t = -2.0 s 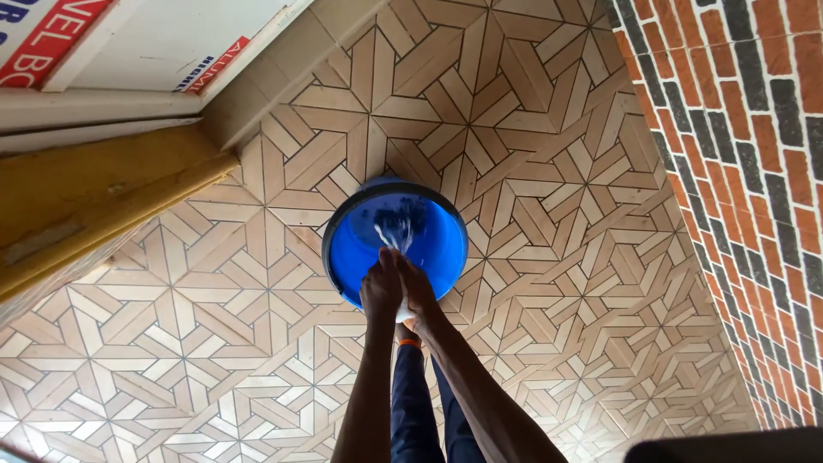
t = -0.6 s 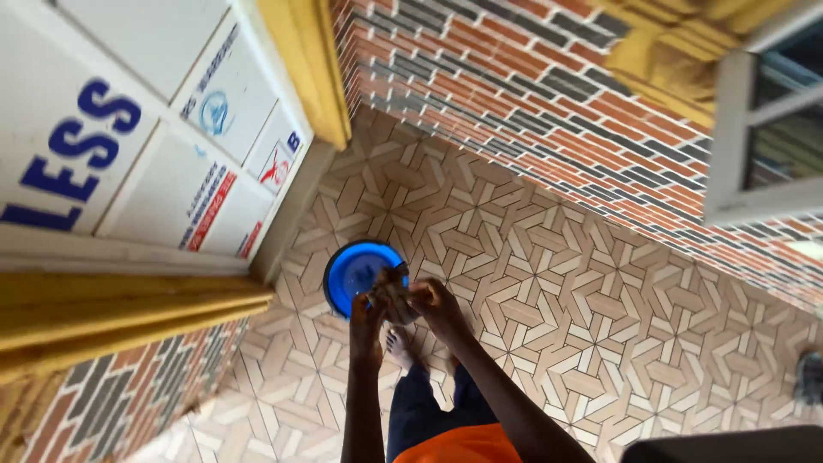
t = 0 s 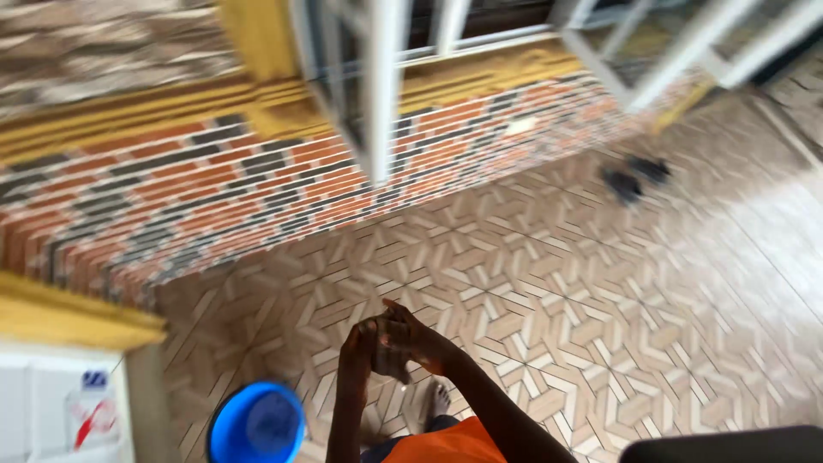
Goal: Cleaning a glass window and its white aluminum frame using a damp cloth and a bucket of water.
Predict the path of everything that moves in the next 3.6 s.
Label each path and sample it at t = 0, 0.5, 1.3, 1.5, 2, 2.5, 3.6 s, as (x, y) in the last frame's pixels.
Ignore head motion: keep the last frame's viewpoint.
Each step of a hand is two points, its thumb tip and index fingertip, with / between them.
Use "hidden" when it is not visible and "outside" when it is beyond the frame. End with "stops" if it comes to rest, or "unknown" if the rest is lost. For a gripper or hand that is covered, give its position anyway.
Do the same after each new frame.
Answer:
damp brown cloth: (391, 347) (520, 291) (583, 199) (570, 151) (509, 90) (420, 28) (437, 25)
left hand: (371, 327)/(379, 326) (501, 263)/(500, 264) (537, 156)/(535, 157) (548, 149)/(537, 146) (499, 103)/(488, 94) (446, 77)/(438, 78) (429, 51)/(427, 48)
right hand: (386, 339)/(387, 302) (528, 290)/(518, 266) (586, 197)/(582, 187) (576, 155)/(574, 144) (517, 83)/(514, 71) (424, 40)/(416, 27) (431, 33)/(428, 34)

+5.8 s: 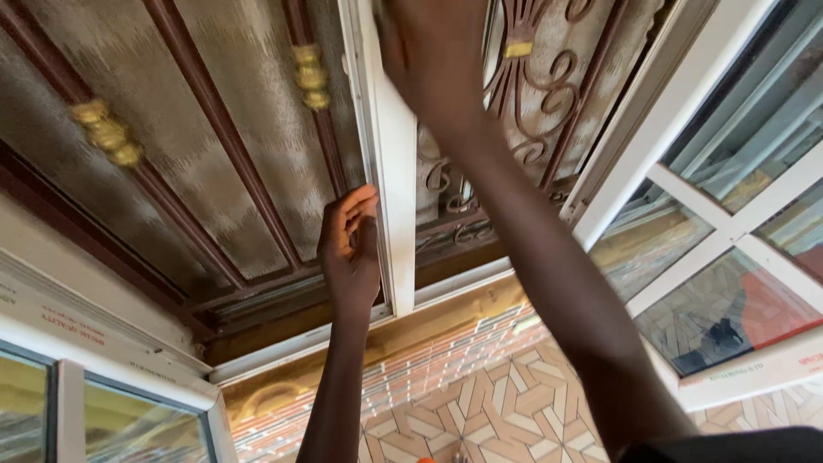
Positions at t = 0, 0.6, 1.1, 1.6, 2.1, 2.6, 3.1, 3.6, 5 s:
damp brown cloth: hidden (393, 146) outside outside outside (408, 194) (422, 252) (434, 301) (436, 329)
left hand: (368, 215)/(365, 189) (355, 176)/(359, 155) outside unknown

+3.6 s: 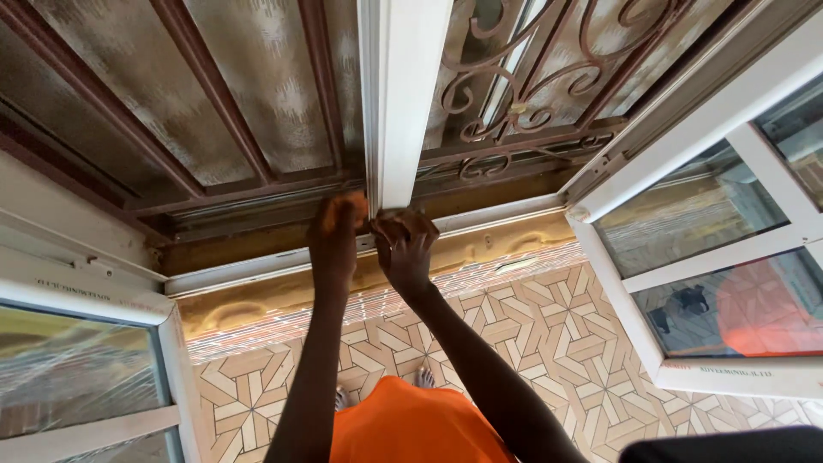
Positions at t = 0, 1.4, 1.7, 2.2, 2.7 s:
damp brown cloth: (392, 221) (393, 249) (407, 248) (418, 241) (366, 267)
left hand: (351, 203)/(361, 196) (367, 259)/(366, 252) (362, 269)/(362, 264) (347, 279)/(347, 274) (328, 275)/(328, 271)
right hand: (378, 232)/(379, 219) (378, 263)/(374, 250) (393, 262)/(389, 266) (405, 248)/(415, 233) (376, 266)/(386, 264)

